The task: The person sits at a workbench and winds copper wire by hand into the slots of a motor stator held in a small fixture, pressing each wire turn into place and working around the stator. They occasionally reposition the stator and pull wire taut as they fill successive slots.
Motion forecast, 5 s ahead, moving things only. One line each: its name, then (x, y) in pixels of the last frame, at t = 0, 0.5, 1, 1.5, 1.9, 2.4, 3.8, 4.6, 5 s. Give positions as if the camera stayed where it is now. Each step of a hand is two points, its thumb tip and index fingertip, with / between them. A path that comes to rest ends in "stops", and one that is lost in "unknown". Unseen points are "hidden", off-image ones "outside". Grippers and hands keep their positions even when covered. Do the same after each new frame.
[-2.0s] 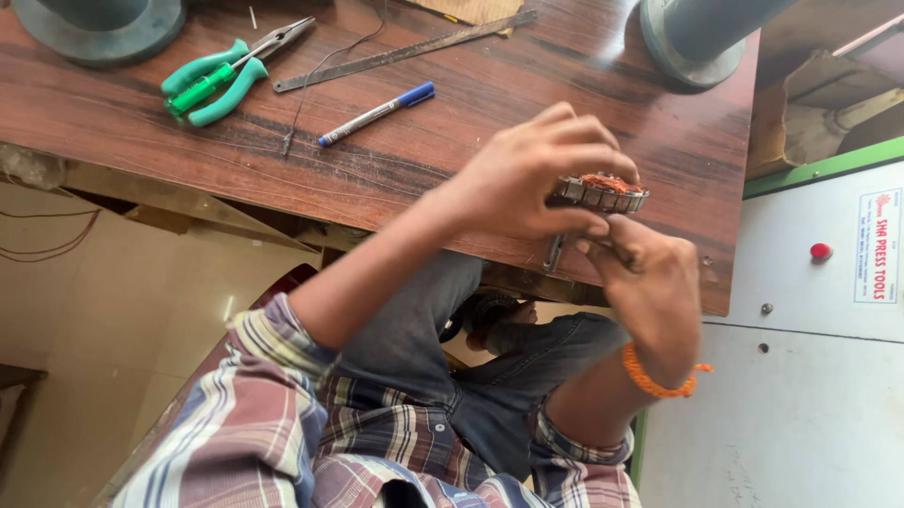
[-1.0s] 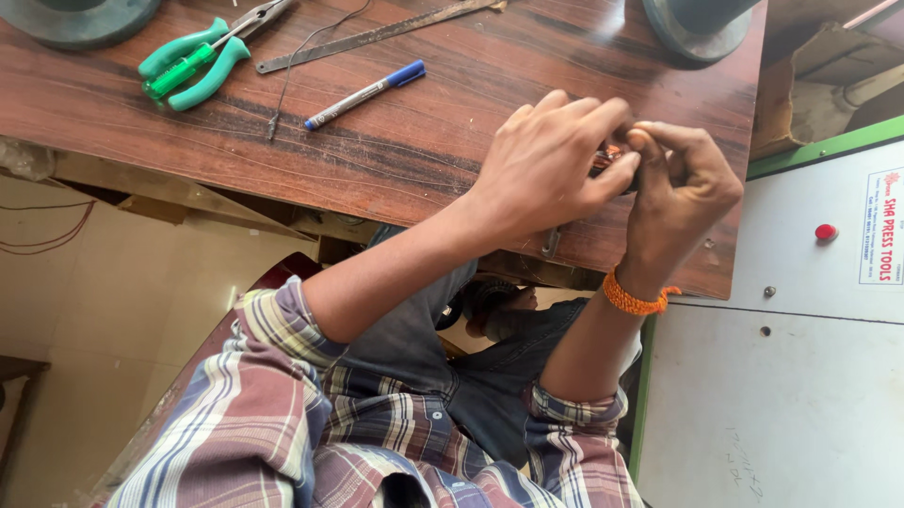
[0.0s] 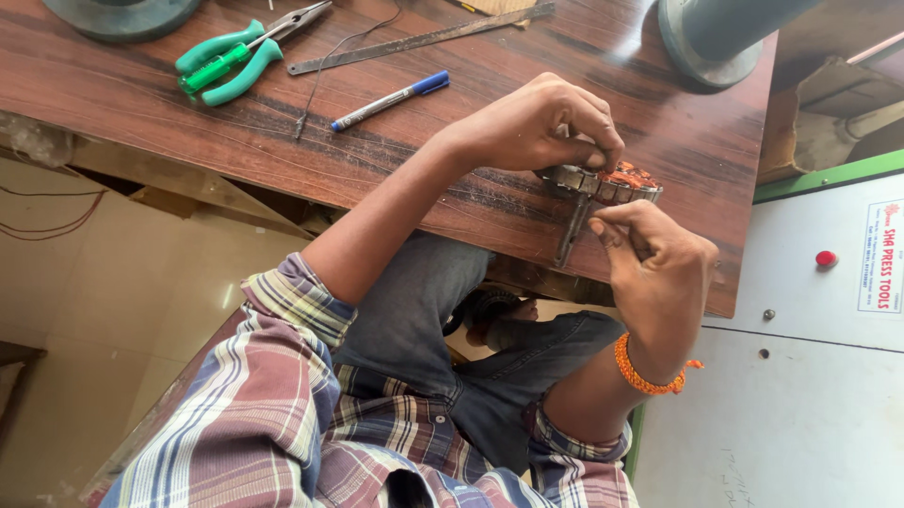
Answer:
motor stator with copper windings and shaft: (599, 181) (620, 195) (610, 193) (602, 182) (605, 175) (591, 161) (604, 183) (587, 162) (603, 171)
thin copper wire strand: (593, 209) (638, 231) (643, 169) (628, 150) (634, 134) (590, 180) (626, 153) (580, 176) (587, 214)
left hand: (600, 165)/(620, 157) (620, 222)/(637, 172) (612, 212)/(628, 161) (603, 207)/(620, 149) (628, 148)/(625, 145) (595, 152)/(612, 142) (600, 209)/(617, 154) (586, 151)/(602, 139) (599, 205)/(624, 132)
right hand: (603, 221)/(605, 214) (658, 238)/(656, 231) (648, 165)/(662, 169) (631, 141)/(647, 147) (636, 125)/(651, 133) (593, 186)/(606, 182) (633, 149)/(646, 153) (583, 187)/(595, 178) (597, 219)/(606, 210)

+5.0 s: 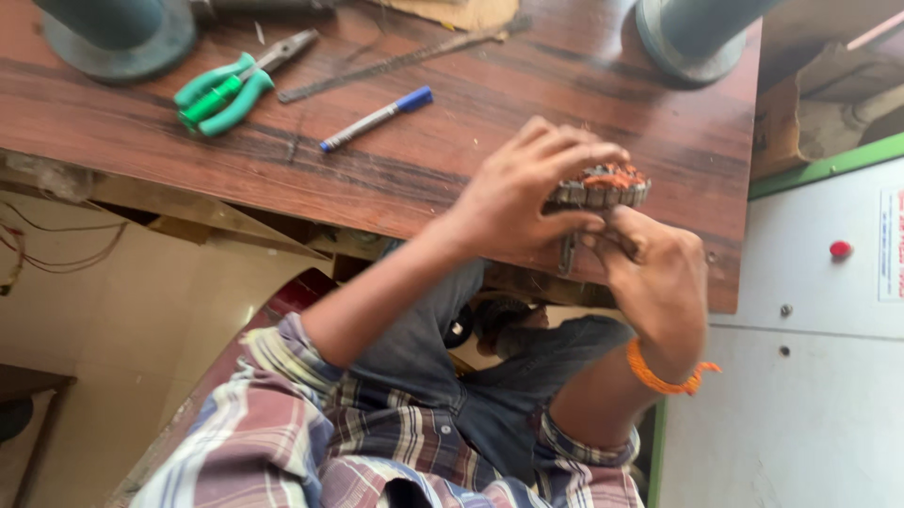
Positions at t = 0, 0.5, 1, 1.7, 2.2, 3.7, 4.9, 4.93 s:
motor stator with copper windings and shaft: (596, 190) (601, 186) (589, 193) (585, 175) (578, 183) (596, 197) (578, 180) (577, 180)
thin copper wire strand: (586, 233) (644, 204) (616, 165) (617, 144) (595, 180) (632, 188) (579, 198) (575, 198)
left hand: (596, 223)/(613, 152) (591, 202)/(613, 160) (589, 214)/(609, 167) (612, 190)/(604, 156) (583, 173)/(598, 160) (591, 219)/(617, 172) (577, 170)/(584, 161) (577, 170)/(586, 162)
right hand: (596, 237)/(604, 228) (657, 200)/(662, 205) (630, 160)/(634, 164) (623, 139)/(634, 145) (604, 179)/(621, 176) (641, 181)/(657, 198) (583, 205)/(599, 199) (580, 204)/(595, 199)

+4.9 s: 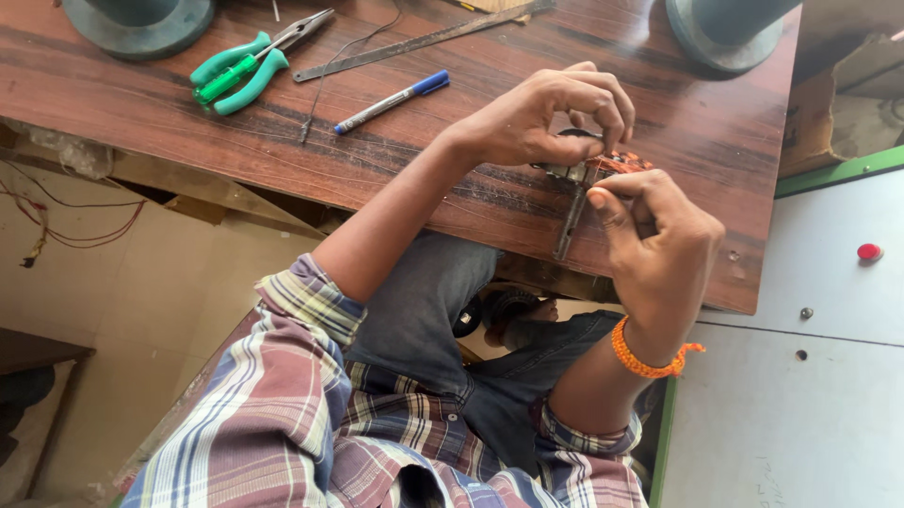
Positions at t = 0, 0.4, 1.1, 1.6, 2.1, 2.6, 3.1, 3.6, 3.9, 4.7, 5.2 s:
motor stator with copper windings and shaft: (593, 167) (599, 168) (612, 181) (621, 184) (628, 190) (635, 181) (628, 189) (631, 190) (642, 199) (632, 201) (644, 208)
thin copper wire strand: (590, 185) (587, 190) (593, 225) (662, 183) (670, 155) (678, 140) (664, 177) (627, 219) (644, 240) (672, 178) (674, 185)
left hand: (593, 156)/(604, 147) (602, 164)/(613, 159) (605, 216)/(647, 166) (610, 204)/(639, 156) (602, 207)/(643, 167) (660, 189)/(659, 138) (648, 177)/(660, 165) (640, 173)/(658, 164) (635, 222)/(669, 171) (646, 226)/(657, 177) (665, 180)/(667, 174)
right hand: (595, 191)/(612, 186) (590, 198)/(606, 190) (599, 225)/(602, 216) (673, 173)/(683, 191) (683, 144)/(694, 156) (689, 134)/(703, 139) (670, 173)/(688, 182) (629, 225)/(629, 226) (649, 254)/(650, 247) (676, 171)/(693, 171) (677, 167)/(695, 188)

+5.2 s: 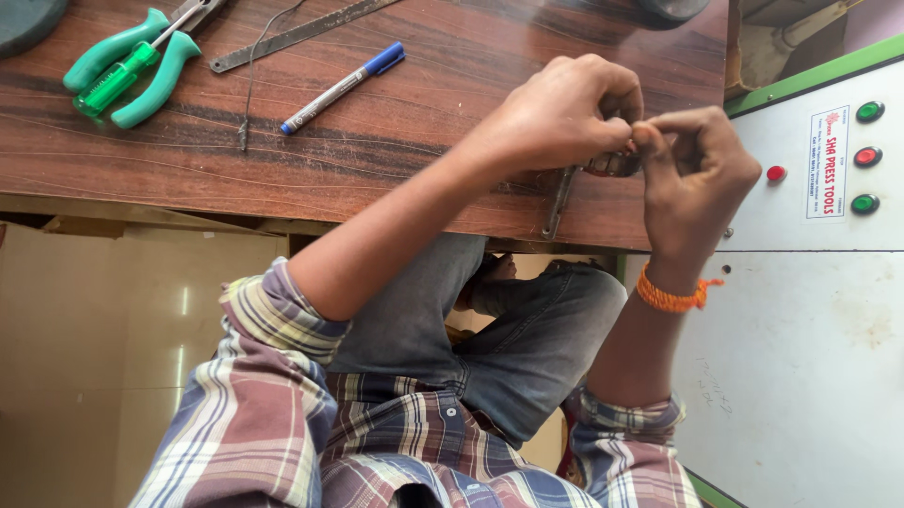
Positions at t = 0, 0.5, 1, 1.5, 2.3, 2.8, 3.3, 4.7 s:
motor stator with copper windings and shaft: (605, 159) (592, 149) (605, 162) (608, 159) (602, 157) (587, 150) (604, 158) (574, 147)
thin copper wire strand: (633, 133) (593, 178) (612, 208) (660, 148) (625, 93) (577, 179) (623, 190) (617, 130)
left hand: (624, 129)/(623, 121) (590, 129)/(606, 120) (598, 187)/(615, 136) (596, 184)/(613, 127) (620, 121)/(630, 81) (588, 133)/(605, 126) (602, 182)/(630, 129) (587, 123)/(608, 115)
right hand: (636, 115)/(653, 134) (597, 180)/(603, 186) (627, 217)/(627, 216) (674, 137)/(694, 148) (632, 83)/(648, 89) (575, 187)/(586, 196) (633, 188)/(640, 195) (619, 128)/(636, 138)

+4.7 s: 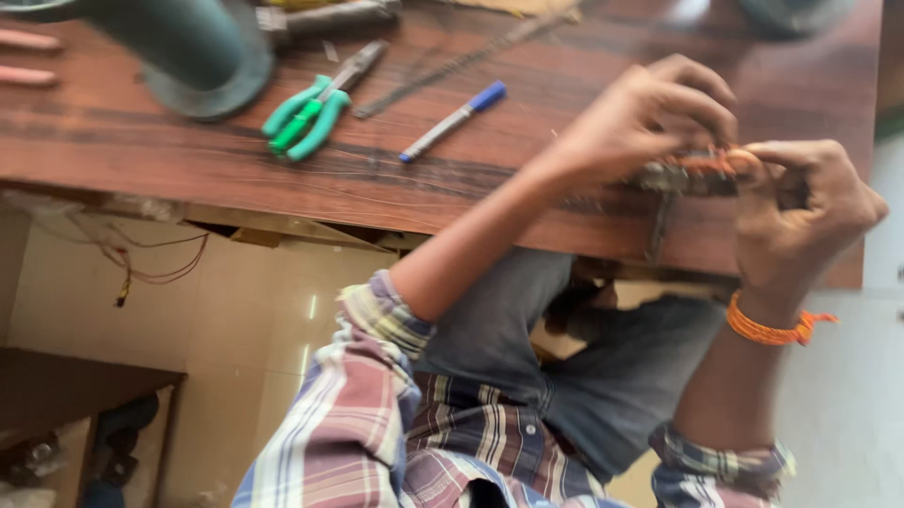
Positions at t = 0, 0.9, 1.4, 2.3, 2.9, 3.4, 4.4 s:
motor stator with copper windings and shaft: (684, 171) (702, 181) (681, 177) (698, 176) stops
thin copper wire strand: (734, 152) (707, 226) (724, 169) (743, 187) (733, 138) (737, 117) (732, 211)
left hand: (699, 146)/(725, 137) (700, 212)/(718, 153) (678, 204)/(708, 152) (686, 202)/(709, 150) (695, 201)/(719, 151) (731, 151)/(728, 116) (700, 204)/(722, 149)
right hand: (736, 150)/(759, 159) (721, 227)/(731, 238) (739, 167)/(755, 169) (754, 181)/(776, 192) (744, 129)/(758, 139) (741, 113)/(767, 115) (745, 214)/(749, 220)

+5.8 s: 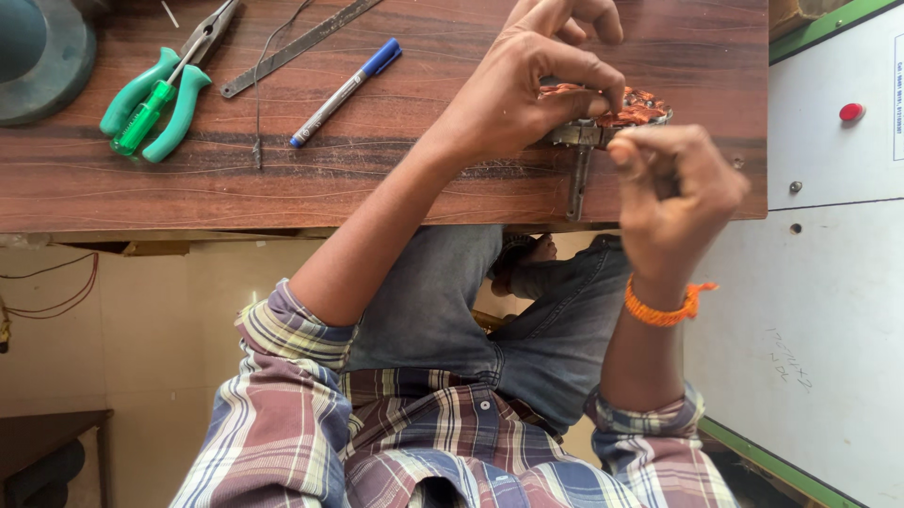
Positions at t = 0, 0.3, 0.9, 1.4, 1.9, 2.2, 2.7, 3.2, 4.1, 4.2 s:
motor stator with copper windings and shaft: (605, 120) (606, 121) (622, 125) (616, 128) (602, 114) (615, 123) (608, 118) (629, 123) (617, 125) (617, 123)
thin copper wire strand: (612, 137) (589, 165) (675, 143) (647, 84) (632, 77) (639, 64) (598, 151) (639, 159) (634, 92) (634, 87)
left hand: (608, 118)/(619, 98) (605, 112)/(620, 96) (623, 157)/(636, 100) (624, 152)/(642, 101) (641, 131)/(621, 87) (635, 90)/(635, 58) (609, 116)/(625, 92) (641, 162)/(655, 94) (625, 150)/(626, 96) (622, 152)/(624, 96)
right hand: (613, 137)/(630, 147) (587, 171)/(596, 182) (701, 144)/(715, 153) (659, 75)/(671, 79) (640, 62)/(655, 67) (640, 56)/(662, 59) (600, 154)/(618, 164) (642, 164)/(650, 166) (648, 84)/(660, 85) (640, 72)/(658, 78)

